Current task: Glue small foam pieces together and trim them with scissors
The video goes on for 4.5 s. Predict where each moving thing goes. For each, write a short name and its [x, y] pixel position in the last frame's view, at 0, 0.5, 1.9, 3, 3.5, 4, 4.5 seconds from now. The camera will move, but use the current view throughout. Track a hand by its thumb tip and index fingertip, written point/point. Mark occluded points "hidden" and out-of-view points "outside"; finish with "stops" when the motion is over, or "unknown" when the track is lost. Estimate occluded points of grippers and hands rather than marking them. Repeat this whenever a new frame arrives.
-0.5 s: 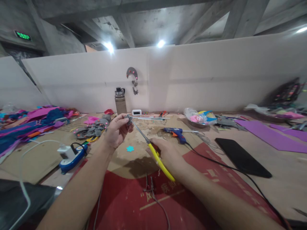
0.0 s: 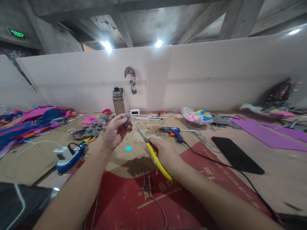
left hand: [127, 120]/[128, 119] [128, 120]/[129, 119] [130, 121]/[127, 115] [132, 123]/[129, 115] stops
right hand: [149, 148]/[149, 150] [151, 148]/[151, 150] [148, 146]/[148, 143] [151, 147]/[151, 147] [152, 147]/[152, 149] [151, 147]/[152, 150] [153, 147]/[150, 143]

